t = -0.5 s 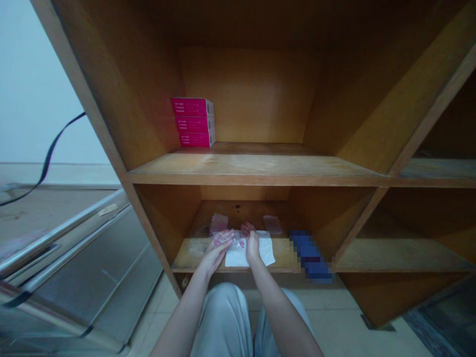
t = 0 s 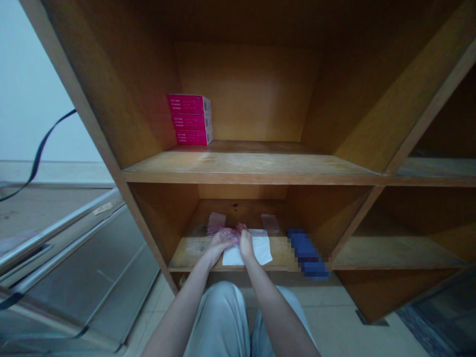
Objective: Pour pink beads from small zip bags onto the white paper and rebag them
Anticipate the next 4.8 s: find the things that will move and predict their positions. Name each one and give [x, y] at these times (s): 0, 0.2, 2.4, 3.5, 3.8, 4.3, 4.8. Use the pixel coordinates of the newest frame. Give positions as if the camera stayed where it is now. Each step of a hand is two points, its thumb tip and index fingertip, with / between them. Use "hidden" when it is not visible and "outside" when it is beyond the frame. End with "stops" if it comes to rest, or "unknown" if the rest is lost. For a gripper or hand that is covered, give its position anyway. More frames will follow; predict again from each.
small clear zip bag: [229, 236] [229, 236] [235, 232] [237, 233] [239, 232] [240, 231] [234, 231]
left hand: [235, 242]/[233, 232] [236, 241]/[234, 231] [242, 235]/[240, 224] [241, 235]/[242, 229] [243, 234]/[243, 228] [245, 234]/[246, 230] [239, 233]/[238, 228]

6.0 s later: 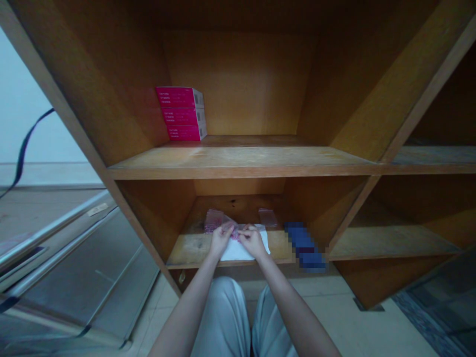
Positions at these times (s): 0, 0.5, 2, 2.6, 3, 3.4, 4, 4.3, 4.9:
left hand: [234, 228]/[234, 223] [236, 229]/[236, 225] [229, 226]/[228, 221] [228, 230]/[226, 224] [226, 231]/[223, 224] [218, 227]/[222, 225] [222, 231]/[222, 228] [222, 229]/[224, 225] [225, 232]/[225, 230]
right hand: [241, 235]/[235, 232] [237, 234]/[236, 241] [247, 231]/[242, 228] [240, 230]/[239, 231] [231, 231]/[230, 233] [235, 226]/[238, 227] [242, 226]/[242, 223] [241, 225]/[240, 222] [238, 229]/[238, 231]

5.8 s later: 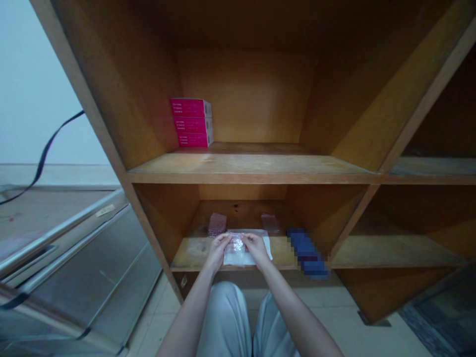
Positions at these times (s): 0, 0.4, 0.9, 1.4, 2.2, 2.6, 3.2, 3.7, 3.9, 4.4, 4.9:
small clear zip bag: [237, 246] [237, 249] [237, 248] [237, 247] [235, 253] [236, 252] [238, 247] [239, 242] [242, 234] [239, 231] [238, 229]
right hand: [241, 236]/[240, 240] [241, 236]/[241, 240] [244, 235]/[245, 241] [243, 235]/[243, 239] [239, 237]/[236, 237] [238, 238]/[235, 238] [242, 233]/[240, 236] [247, 227]/[244, 236] [251, 222]/[246, 226] [244, 231]/[251, 219] [244, 239]/[244, 227]

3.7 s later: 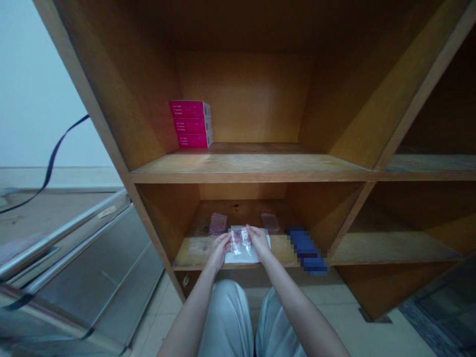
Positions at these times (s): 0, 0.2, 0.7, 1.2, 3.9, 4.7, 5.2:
small clear zip bag: [240, 241] [242, 233] [240, 230] [238, 228] [269, 219] stops
right hand: [247, 226]/[244, 235] [251, 221]/[247, 225] [245, 230]/[252, 218] [244, 238]/[245, 226] [266, 225]/[265, 216] [263, 233]/[260, 226] [264, 233]/[261, 226]

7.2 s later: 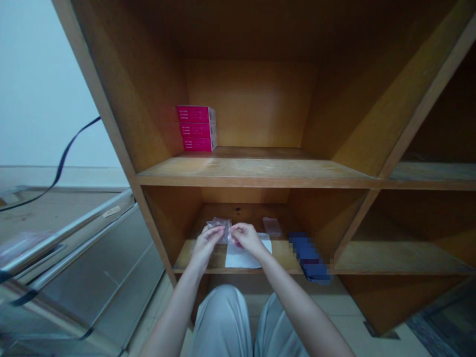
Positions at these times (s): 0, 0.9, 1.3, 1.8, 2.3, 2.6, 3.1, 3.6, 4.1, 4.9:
small clear zip bag of pink beads: [219, 231] [222, 229] [222, 229] [222, 229] [223, 228] [225, 228] [227, 230] [229, 231] [226, 237] [224, 235]
left hand: [223, 232]/[224, 228] [227, 234]/[226, 234] [226, 229]/[228, 234] [225, 229]/[228, 235] [223, 230]/[224, 236] [224, 230]/[225, 236] [224, 228]/[224, 223] [226, 230]/[221, 219] [230, 246]/[231, 235] [227, 238]/[226, 227]
right hand: [230, 230]/[229, 234] [229, 232]/[229, 234] [226, 230]/[228, 236] [228, 230]/[227, 233] [231, 227]/[231, 229] [236, 226]/[235, 225] [237, 225]/[232, 223] [235, 228]/[236, 233] [232, 228]/[234, 234] [234, 237]/[230, 237]

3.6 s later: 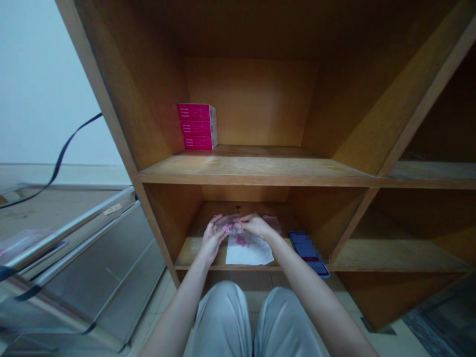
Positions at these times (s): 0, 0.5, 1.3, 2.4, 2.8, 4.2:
small clear zip bag of pink beads: [230, 228] [227, 234] [225, 233] [226, 235] [230, 236] [239, 233]
left hand: [227, 228]/[222, 216] [231, 243]/[231, 233] [228, 236]/[227, 225] [228, 238]/[227, 229] [233, 239]/[232, 231] [247, 239]/[246, 231]
right hand: [236, 226]/[236, 231] [233, 226]/[235, 231] [234, 234]/[231, 234] [255, 228]/[248, 224] [254, 229]/[247, 224] unknown

